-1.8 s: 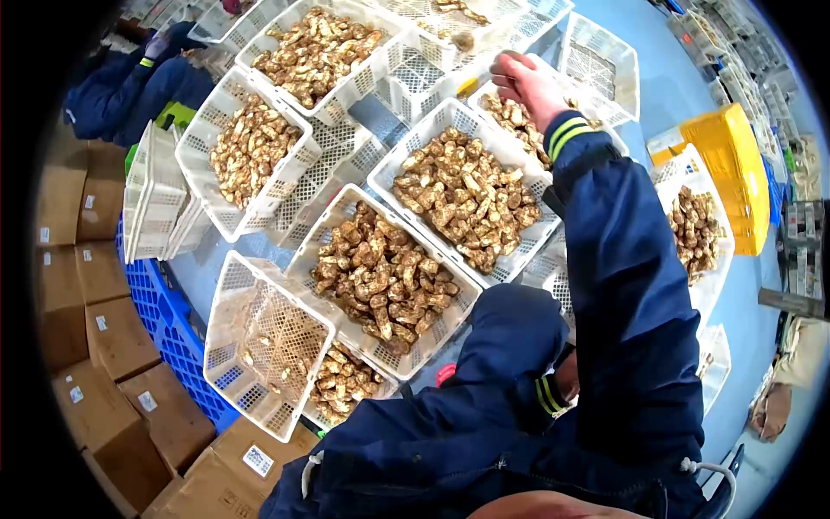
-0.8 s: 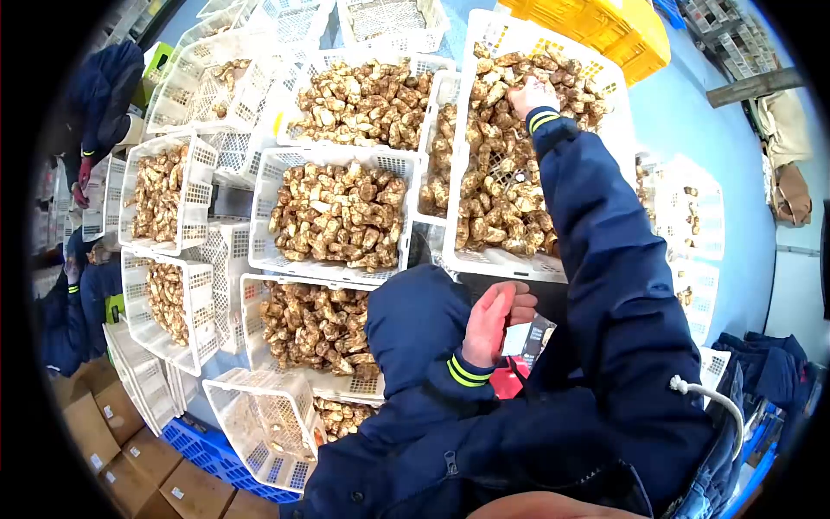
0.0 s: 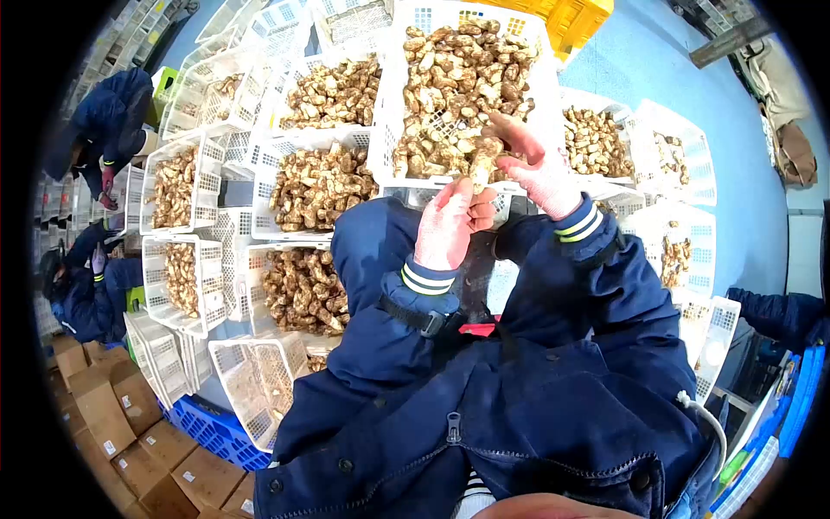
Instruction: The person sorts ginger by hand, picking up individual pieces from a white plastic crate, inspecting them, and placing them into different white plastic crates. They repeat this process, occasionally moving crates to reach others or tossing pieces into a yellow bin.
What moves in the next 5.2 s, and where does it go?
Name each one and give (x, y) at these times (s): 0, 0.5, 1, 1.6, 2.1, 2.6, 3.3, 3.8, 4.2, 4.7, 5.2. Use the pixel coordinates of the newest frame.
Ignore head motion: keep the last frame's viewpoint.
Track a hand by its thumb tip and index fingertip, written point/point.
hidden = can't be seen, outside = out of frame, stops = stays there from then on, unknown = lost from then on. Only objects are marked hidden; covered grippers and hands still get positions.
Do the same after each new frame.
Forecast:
long ginger piece with brown tip: (484, 160) (495, 170) (503, 173) (489, 173) (488, 173) (488, 175) (484, 181) (481, 181) (481, 178) (541, 162) (535, 165)
left hand: (461, 184)/(475, 183) (493, 196)/(497, 183) (481, 177)/(506, 195) (468, 183)/(493, 188) (466, 182)/(494, 203) (470, 178)/(499, 188) (463, 185)/(494, 203) (464, 190)/(495, 198) (462, 183)/(491, 211) (466, 197)/(494, 205) (461, 197)/(488, 204)
right hand: (497, 161)/(497, 113) (508, 185)/(492, 143) (521, 180)/(498, 141) (506, 178)/(491, 142) (508, 180)/(489, 144) (502, 177)/(488, 149) (505, 180)/(484, 146) (501, 172)/(483, 151) (503, 182)/(482, 147) (552, 162)/(539, 133) (548, 167)/(535, 139)

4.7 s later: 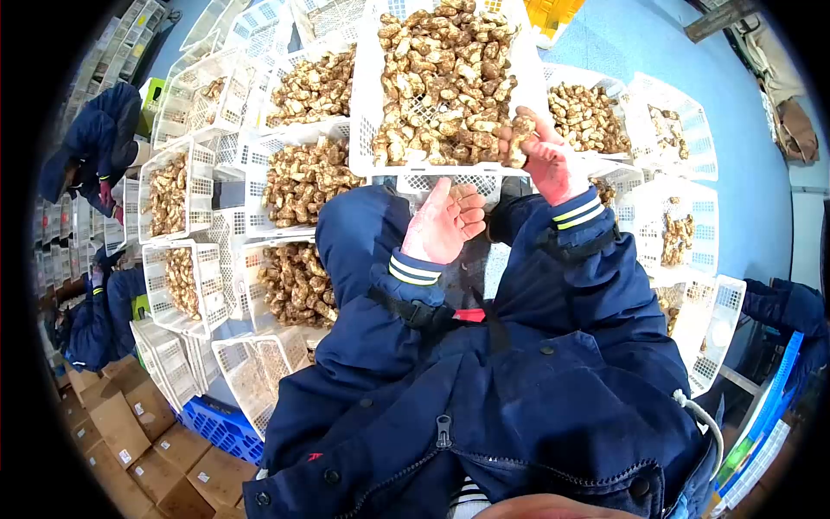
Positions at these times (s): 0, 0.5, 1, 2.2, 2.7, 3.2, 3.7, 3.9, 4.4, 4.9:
long ginger piece with brown tip: (519, 139) (513, 143) (475, 169) (468, 171) (559, 153) hidden hidden hidden hidden hidden
thick brown ginger piece: hidden hidden hidden hidden hidden hidden (441, 13) (468, 42) (508, 124) (458, 157)
left hand: (442, 180)/(472, 187) (437, 181)/(467, 187) (449, 185)/(473, 185) (449, 181)/(466, 171) (452, 187)/(477, 191) (450, 184)/(476, 184) (383, 159)/(410, 155) (400, 164)/(429, 159) (446, 186)/(479, 184) (436, 174)/(461, 171)
right hand: (529, 137)/(515, 108) (527, 143)/(513, 116) (491, 174)/(479, 142) (481, 170)/(461, 140) (571, 154)/(563, 118) (583, 68)/(577, 55) (437, 16)/(437, 4) (493, 35)/(470, 25) (529, 150)/(491, 89) (473, 164)/(444, 126)

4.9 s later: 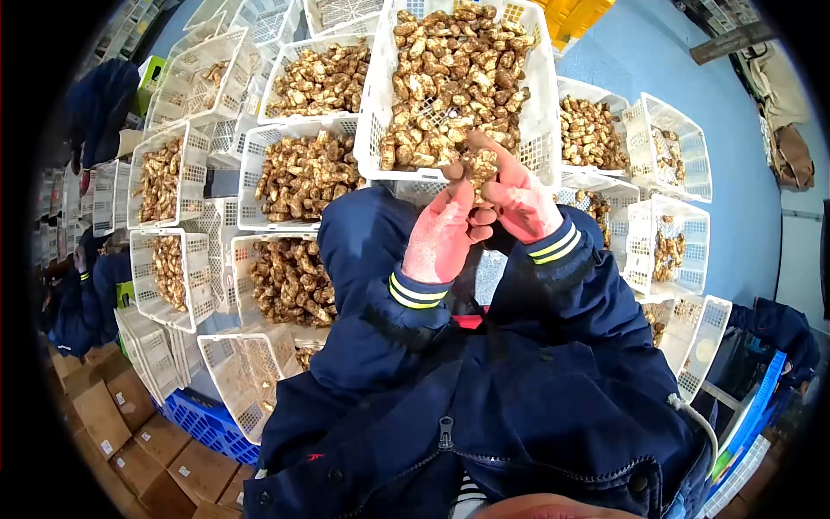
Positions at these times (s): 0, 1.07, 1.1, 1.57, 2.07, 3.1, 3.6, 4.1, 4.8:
tan ginger piece: hidden hidden hidden hidden hidden hidden (478, 103) (448, 138) hidden
left hand: (457, 187)/(480, 185) (457, 192)/(476, 186) (458, 192)/(476, 186) (460, 197)/(478, 186) (455, 199)/(453, 180) (414, 168)/(434, 168) (449, 192)/(472, 193) (428, 187)/(452, 184) (405, 172)/(428, 168)
right hand: (501, 183)/(468, 138) (491, 180)/(472, 147) (491, 180)/(471, 147) (496, 186)/(473, 146) (479, 182)/(470, 139) (465, 32)/(467, 22) (487, 106)/(465, 84) (456, 144)/(434, 122) (459, 55)/(458, 48)

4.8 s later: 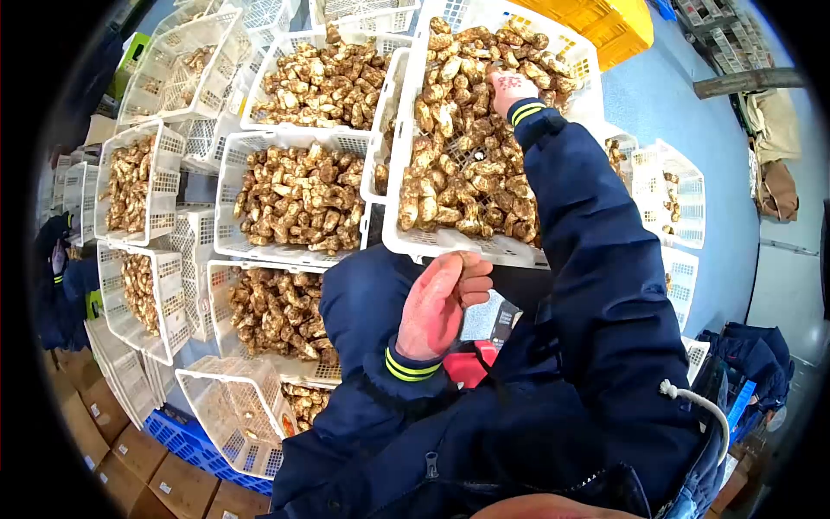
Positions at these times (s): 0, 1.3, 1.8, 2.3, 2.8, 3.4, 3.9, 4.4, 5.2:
curved ginger piece with brown tip: hidden hidden hidden (485, 65) (557, 183) (533, 274) (505, 257) (453, 78) hidden
left hand: (450, 262)/(474, 255) (492, 298)/(517, 292) (434, 262)/(461, 255) (442, 249)/(468, 246) (506, 291)/(527, 286) (494, 286)/(527, 297) (484, 279)/(526, 283) (421, 249)/(457, 246) (505, 312)/(535, 306)
right hand: (497, 86)/(496, 76) (595, 211)/(525, 154) (489, 43)/(487, 39) (473, 70)/(477, 51) (587, 203)/(547, 119) (585, 326)/(538, 209) (528, 272)/(493, 211) (458, 92)/(452, 69) (586, 241)/(566, 168)

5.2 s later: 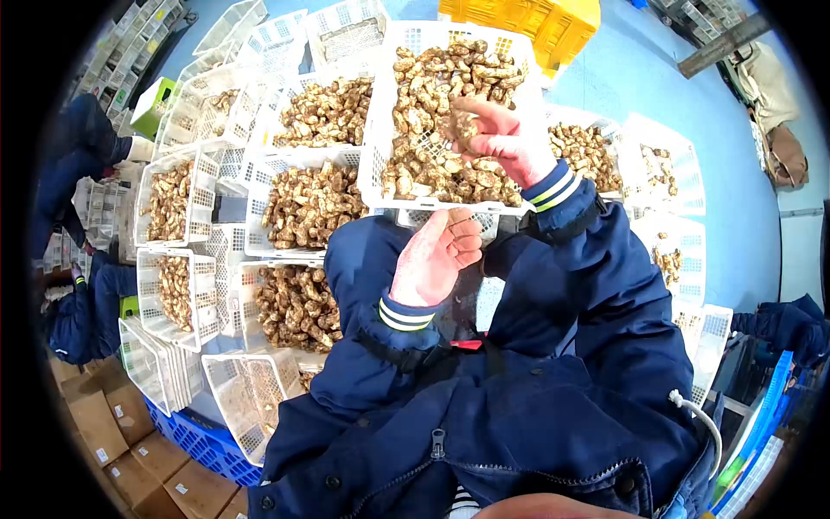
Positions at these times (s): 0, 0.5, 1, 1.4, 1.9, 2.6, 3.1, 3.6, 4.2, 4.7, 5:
stubby tan ginger piece: (464, 130) (439, 184) (440, 191) (538, 179) hidden hidden hidden hidden hidden hidden hidden
small brown ginger piece: hidden hidden hidden hidden hidden (464, 85) (596, 172) hidden hidden hidden hidden
slender ginger piece with brown tip: hidden hidden hidden hidden hidden hidden hidden hidden (483, 146) (584, 162) (538, 161)
left hand: (435, 213)/(464, 212) (416, 195)/(420, 174) (417, 202)/(415, 183) (420, 201)/(428, 190) (440, 200)/(452, 198) (427, 200)/(444, 198) (460, 222)/(479, 220) (426, 202)/(445, 204) (453, 217)/(471, 217) (461, 219)/(478, 219) (470, 220)/(487, 220)
right hand: (478, 144)/(455, 105) (461, 197)/(453, 157) (470, 204)/(468, 174) (539, 191)/(535, 160) (551, 104)/(547, 97) (482, 73)/(468, 63) (599, 175)/(591, 154) (455, 154)/(448, 141) (493, 145)/(469, 125) (591, 154)/(574, 138) (562, 152)/(528, 138)

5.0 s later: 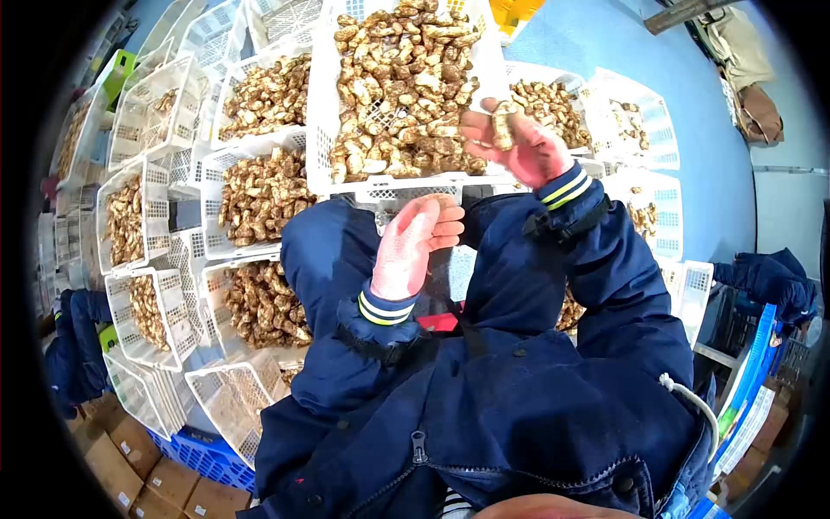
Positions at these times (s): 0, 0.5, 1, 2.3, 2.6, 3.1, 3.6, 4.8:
slender ginger piece with brown tip: (503, 126) (422, 172) (523, 132) hidden hidden hidden hidden hidden
small pale ginger piece: hidden hidden hidden hidden hidden hidden (364, 107) (560, 140)
left hand: (428, 200)/(448, 197) (406, 199)/(421, 194) (399, 198)/(424, 192) (408, 202)/(428, 197) (419, 198)/(436, 196) (385, 196)/(407, 192) (355, 196)/(379, 187) (399, 211)/(424, 204)
right hand: (531, 115)/(489, 100) (450, 160)/(399, 142) (533, 135)/(511, 117) (621, 184)/(615, 178) (621, 157)/(613, 147) (384, 99)/(387, 100) (367, 99)/(355, 93) (570, 150)/(552, 121)

